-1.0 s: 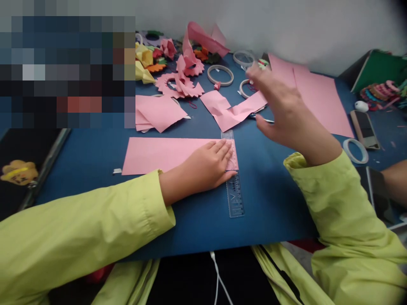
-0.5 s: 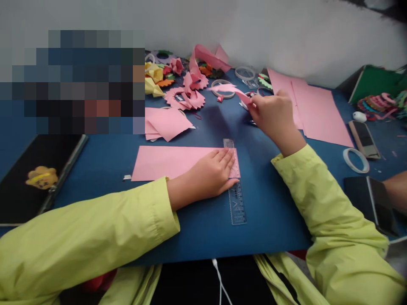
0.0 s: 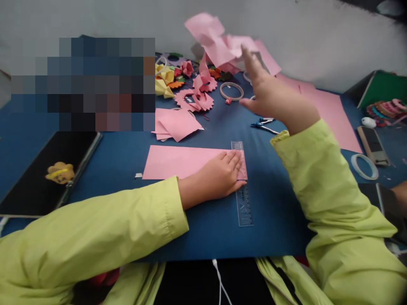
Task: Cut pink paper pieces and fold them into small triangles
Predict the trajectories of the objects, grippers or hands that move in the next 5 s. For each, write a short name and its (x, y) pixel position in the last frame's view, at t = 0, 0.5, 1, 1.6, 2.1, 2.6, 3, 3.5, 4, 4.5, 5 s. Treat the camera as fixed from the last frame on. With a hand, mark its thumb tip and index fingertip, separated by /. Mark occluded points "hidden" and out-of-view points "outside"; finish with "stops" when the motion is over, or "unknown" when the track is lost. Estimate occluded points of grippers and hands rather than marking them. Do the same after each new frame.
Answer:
clear plastic ruler: (242, 184) (217, 186) (207, 186) (216, 191) (219, 186) stops
crumpled pink paper offcut: (223, 46) (225, 82) stops
pink paper strip: (194, 163) (195, 162) (197, 162) (206, 166) stops
left hand: (247, 184)/(244, 160) (221, 176)/(215, 172) (208, 174)/(211, 164) (216, 191)/(225, 169) (221, 192)/(225, 161) stops
right hand: (245, 112)/(240, 65) (248, 179)/(250, 173) (245, 175)/(239, 171) (257, 168)/(246, 167) (260, 168)/(248, 164) (261, 168)/(248, 165) (259, 168)/(248, 165) (258, 169)/(248, 165) (258, 169)/(248, 165) (256, 166)/(251, 160) (259, 169)/(248, 167)

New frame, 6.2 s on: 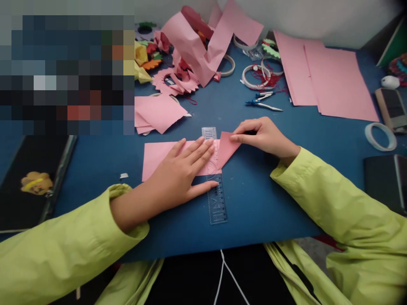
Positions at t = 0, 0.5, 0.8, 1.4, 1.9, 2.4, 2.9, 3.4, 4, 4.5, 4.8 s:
clear plastic ruler: (214, 176) (214, 176) (214, 177) (209, 176) (176, 133) (177, 132) (176, 132) (179, 178) (197, 178) stops
pink paper strip: (189, 158) (191, 158) (181, 160) (181, 160) (187, 164) (187, 165) (190, 162) (197, 169) (209, 166) stops
pink paper square: hidden hidden (227, 140) (229, 106) (202, 157) (202, 157) (201, 153) (221, 173) (235, 163) (227, 162) (228, 161)
left hand: (216, 183)/(217, 147) (215, 183)/(216, 149) (215, 183)/(215, 149) (208, 178)/(212, 149) (179, 157)/(187, 147) (178, 156)/(192, 147) (184, 158)/(192, 148) (184, 162)/(197, 147) (195, 168)/(206, 145) (205, 191)/(207, 149) (205, 190)/(202, 146)
right hand: (230, 140)/(231, 141) (238, 150)/(233, 140) (237, 141)/(239, 140) (239, 119)/(235, 120) (224, 166)/(215, 159) (215, 173)/(202, 165) (220, 161)/(210, 155) (239, 175)/(239, 179) (239, 176)/(242, 176) (240, 168)/(230, 167) (241, 167)/(232, 166)

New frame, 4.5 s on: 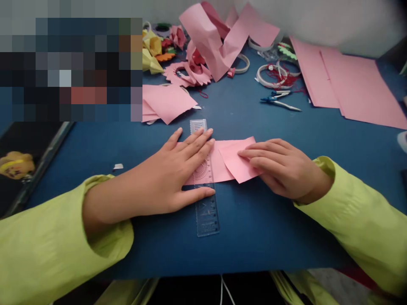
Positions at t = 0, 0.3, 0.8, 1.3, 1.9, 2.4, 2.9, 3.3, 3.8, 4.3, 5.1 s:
pink paper square: (240, 159) (241, 159) (241, 159) (241, 159) (241, 160) (246, 162) (243, 159) (241, 153) (243, 153) (243, 152) (259, 138)
right hand: (256, 168)/(244, 165) (258, 167)/(246, 165) (257, 166)/(246, 165) (258, 167)/(251, 169) (258, 170)/(251, 175) (259, 163)/(247, 152) (258, 161)/(245, 161) (248, 151)/(239, 155) (248, 153)/(239, 156) (246, 155)/(239, 157) (247, 158)/(243, 149)

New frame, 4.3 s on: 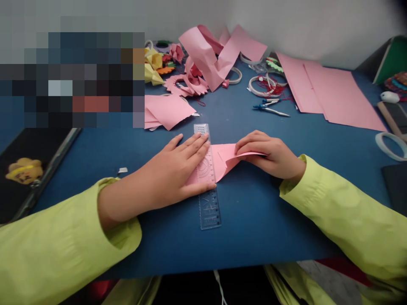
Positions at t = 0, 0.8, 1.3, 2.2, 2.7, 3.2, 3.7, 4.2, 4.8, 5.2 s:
clear plastic ruler: (206, 176) (207, 178) (207, 178) (205, 180) (156, 168) stops
pink paper strip: (215, 164) (212, 163) (202, 175) (202, 169) (175, 170) (175, 170) (173, 172) hidden hidden hidden
pink paper square: (239, 154) (253, 141) (223, 131) (223, 100) (198, 168) (197, 169) (196, 167) (201, 143) (235, 103) hidden
stack of pink paper squares: (168, 111) (168, 111) (168, 111) (168, 111) (168, 111) (170, 109) (171, 109) (171, 109) (164, 76) (231, 102)
left hand: (215, 185)/(212, 145) (215, 186)/(213, 147) (215, 186)/(209, 159) (209, 176)/(211, 147) (164, 139)/(163, 145) (171, 126)/(169, 115) (165, 125)/(167, 116) (170, 127)/(167, 115) (152, 89)/(164, 80) (217, 126)/(227, 106)
right hand: (242, 156)/(236, 159) (243, 159)/(239, 151) (230, 132)/(228, 136) (235, 106)/(229, 102) (207, 180)/(206, 175) (217, 181)/(212, 181) (213, 168)/(208, 169) (217, 151)/(208, 150) (236, 115)/(231, 116) (233, 114)/(244, 93)

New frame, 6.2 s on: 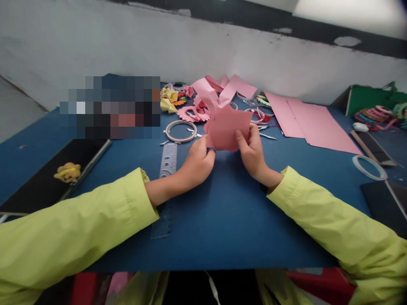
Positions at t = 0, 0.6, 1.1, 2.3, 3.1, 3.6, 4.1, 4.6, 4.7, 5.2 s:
stack of pink paper squares: (228, 130) (229, 143) (231, 136) (226, 140) (225, 140) (225, 143) (222, 145) (222, 146) (223, 145) (219, 140)
left hand: (213, 150)/(219, 140) (217, 152)/(219, 139) (217, 143)/(216, 134) (214, 147)/(223, 137) (216, 147)/(222, 134) (214, 151)/(216, 129) (214, 152)/(221, 135) (215, 151)/(221, 136) (215, 151)/(221, 135) (211, 140)/(212, 136)
right hand: (238, 132)/(240, 127) (235, 143)/(238, 141) (237, 144)/(236, 130) (231, 146)/(228, 135) (230, 144)/(230, 135) (230, 144)/(233, 124) (229, 148)/(223, 127) (227, 148)/(221, 128) (228, 148)/(224, 125) (227, 148)/(225, 126)

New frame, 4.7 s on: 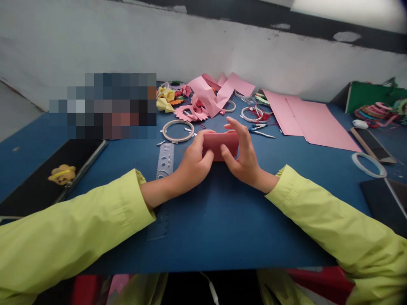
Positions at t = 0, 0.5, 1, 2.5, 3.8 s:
left hand: (212, 151)/(218, 134) (208, 139)/(208, 136) (205, 138)/(204, 134) (233, 167)/(227, 133) (222, 150)/(214, 130)

